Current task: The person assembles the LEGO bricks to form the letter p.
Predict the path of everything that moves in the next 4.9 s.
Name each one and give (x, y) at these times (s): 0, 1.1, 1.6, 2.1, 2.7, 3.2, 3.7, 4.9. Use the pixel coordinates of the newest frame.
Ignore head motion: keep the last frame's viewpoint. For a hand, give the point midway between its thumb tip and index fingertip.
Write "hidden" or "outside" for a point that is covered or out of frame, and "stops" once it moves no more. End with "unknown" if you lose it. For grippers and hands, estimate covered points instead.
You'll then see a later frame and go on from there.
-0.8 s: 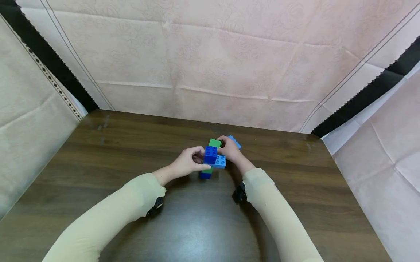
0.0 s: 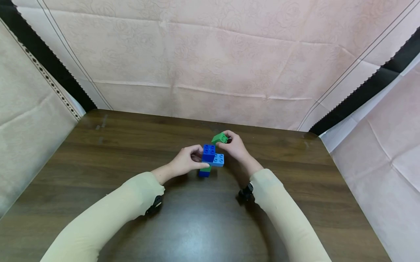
green square LEGO brick: (220, 138) (226, 141) (227, 145) (227, 150) (227, 153) stops
right hand: (217, 140) (221, 143) (222, 147) (222, 152) (222, 155) (221, 154) (221, 153) (239, 134)

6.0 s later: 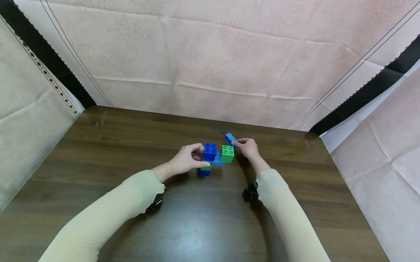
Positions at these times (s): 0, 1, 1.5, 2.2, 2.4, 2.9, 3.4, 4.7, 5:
long light blue LEGO brick: (231, 140) (235, 142) (236, 137) (234, 132) (231, 132) (222, 137) (219, 141) (219, 145) (218, 145)
right hand: (233, 142) (234, 143) (235, 138) (232, 133) (230, 133) (221, 137) (218, 141) (217, 146) (216, 146)

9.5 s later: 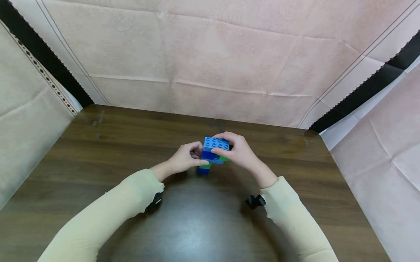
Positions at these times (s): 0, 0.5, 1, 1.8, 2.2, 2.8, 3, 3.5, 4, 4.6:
green square LEGO brick: (224, 159) (224, 159) (225, 158) (229, 154) (231, 147) (232, 138) (231, 138) (227, 141) (225, 141) (224, 144)
long light blue LEGO brick: (217, 144) (216, 145) (215, 145) (218, 141) (220, 132) (222, 126) (221, 126) (217, 131) (216, 131) (215, 135)
blue and green LEGO stack: (207, 159) (207, 160) (207, 161) (210, 159) (212, 154) (215, 149) (215, 148) (212, 151) stops
left hand: (205, 158) (205, 158) (203, 162) (203, 167) (208, 166) (209, 159) (210, 159) (208, 163) (206, 163) (205, 164)
right hand: (210, 145) (209, 146) (216, 145) (224, 141) (228, 132) (228, 128) (227, 128) (224, 132) (224, 134) (222, 137)

